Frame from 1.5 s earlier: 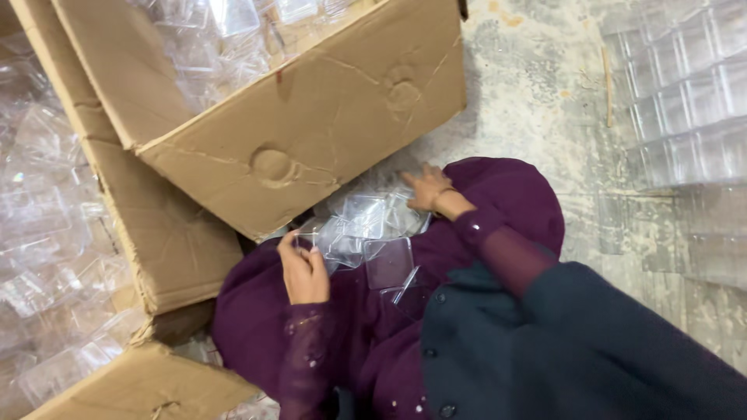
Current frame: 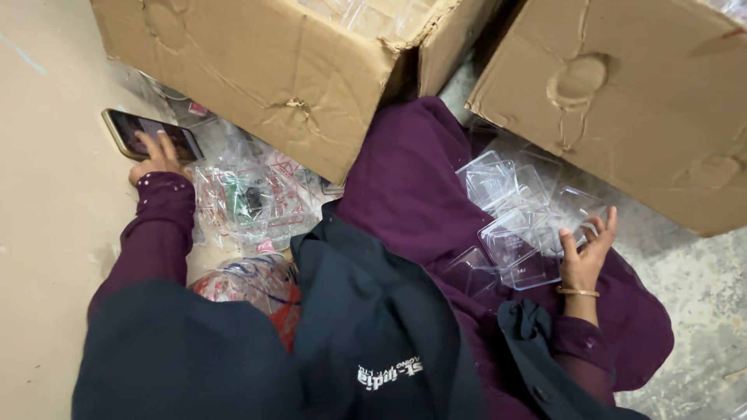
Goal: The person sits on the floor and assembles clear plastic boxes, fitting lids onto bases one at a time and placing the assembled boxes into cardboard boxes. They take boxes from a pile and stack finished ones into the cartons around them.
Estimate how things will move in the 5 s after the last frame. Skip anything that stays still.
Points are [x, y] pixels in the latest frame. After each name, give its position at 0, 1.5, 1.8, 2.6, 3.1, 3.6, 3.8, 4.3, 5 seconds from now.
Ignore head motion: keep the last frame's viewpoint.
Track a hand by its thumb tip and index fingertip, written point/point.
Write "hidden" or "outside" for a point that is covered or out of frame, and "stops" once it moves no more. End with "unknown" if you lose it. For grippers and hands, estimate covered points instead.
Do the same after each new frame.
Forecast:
clear plastic box base: hidden hidden hidden outside [550, 211] [580, 218] [594, 221] [618, 232] [616, 249]
clear plastic box lid: [578, 216] [576, 232] [578, 225] [597, 210] [603, 228] [657, 250] [648, 249] [633, 257] [631, 268]
left hand: [193, 168]/[158, 120] [494, 150]/[474, 140] outside outside [578, 185]/[575, 176] [597, 198]/[604, 186] [595, 201]/[602, 191] [603, 212]/[613, 194] [618, 226]/[623, 212]
right hand: [561, 232]/[612, 212] [571, 237]/[629, 215] [572, 237]/[615, 216] [577, 228]/[629, 205] [565, 243]/[651, 204] [601, 267]/[727, 231] [590, 270]/[709, 228] [591, 276]/[706, 232] [595, 294]/[684, 241]

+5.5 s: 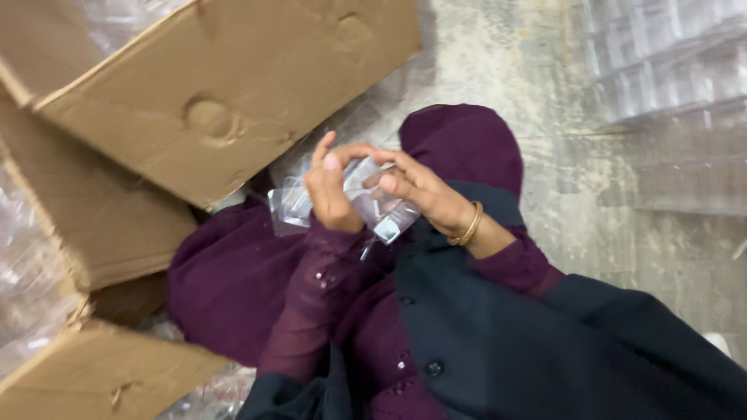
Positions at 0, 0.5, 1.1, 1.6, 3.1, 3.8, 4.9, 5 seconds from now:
clear plastic box base: [376, 198] [666, 139] hidden hidden hidden hidden hidden hidden
clear plastic box lid: [390, 205] [673, 137] hidden hidden hidden hidden hidden hidden
clear plastic box base: hidden hidden hidden hidden [327, 201] [336, 201] [480, 136] [563, 147]
clear plastic box lid: hidden hidden hidden [366, 167] [344, 198] [359, 197] [493, 136] [569, 148]
left hand: [333, 154]/[375, 154] [310, 180]/[288, 158] [327, 196]/[319, 185] [328, 185]/[308, 159] [299, 185]/[317, 153] [303, 174]/[333, 151] [333, 182]/[331, 158] [317, 187]/[318, 166]
right hand: [385, 185]/[368, 160] [627, 138]/[700, 106] [434, 124]/[435, 104] [383, 163]/[381, 168] [363, 245]/[332, 151] [369, 246]/[336, 154] [478, 171]/[521, 110] [524, 161]/[578, 119]

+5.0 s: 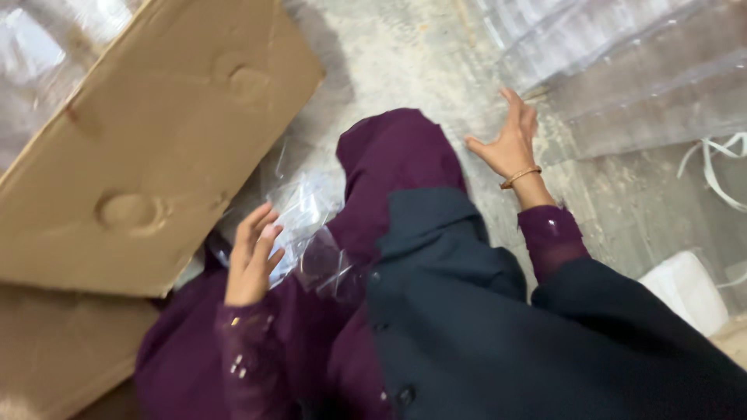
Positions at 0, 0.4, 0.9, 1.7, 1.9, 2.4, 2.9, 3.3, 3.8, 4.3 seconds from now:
clear plastic box base: [496, 117] [595, 54] [598, 22] hidden hidden hidden hidden hidden hidden hidden
clear plastic box lid: [502, 117] [602, 53] [604, 20] hidden hidden hidden hidden hidden hidden hidden
clear plastic box base: hidden hidden hidden hidden hidden hidden outside outside [251, 264] [234, 256]
clear plastic box lid: hidden hidden hidden hidden hidden [266, 256] [275, 258] [237, 251] [273, 237] [236, 237]
left hand: [268, 230]/[265, 208] [277, 229]/[276, 206] [279, 239]/[275, 213] [176, 271]/[166, 259] [107, 338]/[96, 321] [8, 344]/outside outside outside [232, 268]/[226, 248] [172, 266]/[209, 231]
right hand: [466, 141]/[501, 86] [569, 81]/[619, 36] [569, 49]/[611, 0] [313, 222]/[280, 186] [309, 217]/[289, 201] [262, 236]/[252, 237] [297, 283]/[252, 253] [255, 282]/[210, 234] [282, 267]/[255, 210] [277, 272]/[208, 193]

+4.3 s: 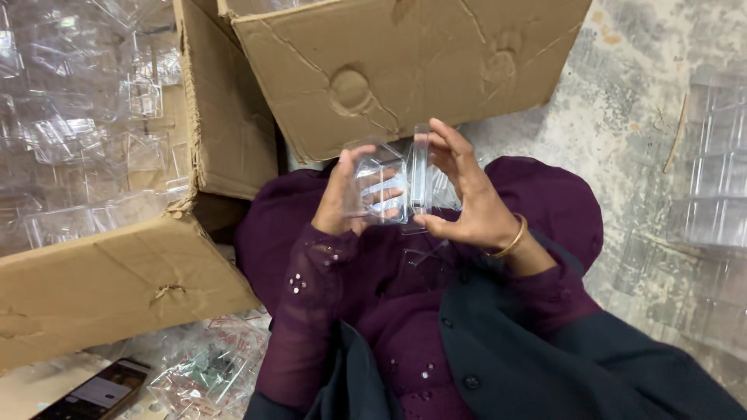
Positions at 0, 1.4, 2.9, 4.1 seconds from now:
clear plastic box base: [377, 183] [376, 197] [396, 204] [430, 209]
clear plastic box lid: [420, 173] [543, 138] [413, 194] [439, 214]
left hand: [341, 155]/[372, 151] [336, 169]/[370, 163] [366, 147]/[380, 125] [415, 156]/[430, 151]
right hand: [420, 222]/[435, 126] [583, 207]/[574, 62] [417, 228]/[407, 143] [437, 174]/[414, 153]

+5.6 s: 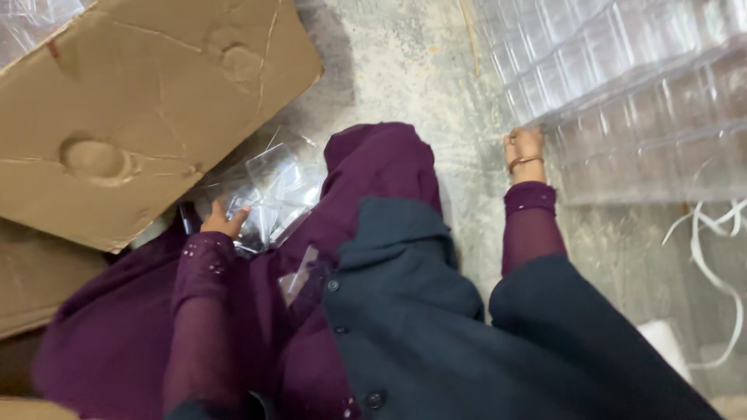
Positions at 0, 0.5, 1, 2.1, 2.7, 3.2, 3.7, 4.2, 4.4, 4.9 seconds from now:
clear plastic box base: [523, 131] [512, 90] hidden hidden hidden hidden hidden hidden hidden hidden
clear plastic box lid: [526, 128] [515, 87] hidden hidden hidden hidden hidden hidden hidden hidden
clear plastic box base: hidden hidden hidden outside [7, 293] [200, 218] [217, 204] [215, 192] [224, 192] [232, 186]
clear plastic box lid: hidden hidden hidden [227, 239] [181, 277] [224, 198] [228, 180] [245, 183] [251, 183] [255, 179]
left hand: [254, 204]/[219, 187] [257, 190]/[224, 180] [244, 187]/[219, 176] outside outside [133, 207]/[209, 180] [156, 185]/[224, 163] [196, 172]/[243, 152] [201, 172]/[246, 155] [212, 161]/[255, 152]
right hand: [508, 119]/[521, 110] [500, 84]/[518, 77] [462, 78]/[470, 70] [229, 215]/[222, 206] [185, 297]/[188, 265] [215, 185]/[190, 148] [246, 231]/[204, 121] [243, 237]/[196, 128] [245, 240]/[202, 132] [243, 232]/[219, 127]

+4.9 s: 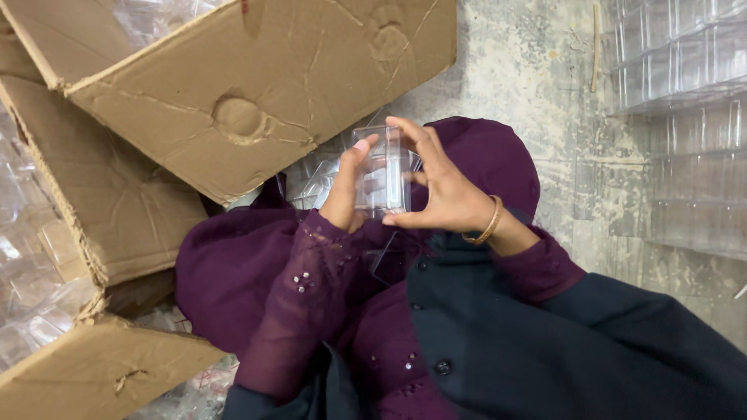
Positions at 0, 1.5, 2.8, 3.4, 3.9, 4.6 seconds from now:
clear plastic box base: hidden hidden [314, 220] [336, 187] [337, 187] [347, 189]
clear plastic box lid: hidden hidden [377, 165] [364, 176] [361, 183] [373, 185]
left hand: [358, 145]/[381, 137] [214, 218]/[216, 199] [284, 218]/[282, 186] [306, 182]/[299, 159] [303, 170]/[342, 163] [317, 170]/[347, 157]
right hand: [389, 223]/[389, 119] [354, 196]/[336, 157] [376, 194]/[358, 144] [364, 216]/[354, 134] [367, 234]/[355, 134] [369, 241]/[356, 143]

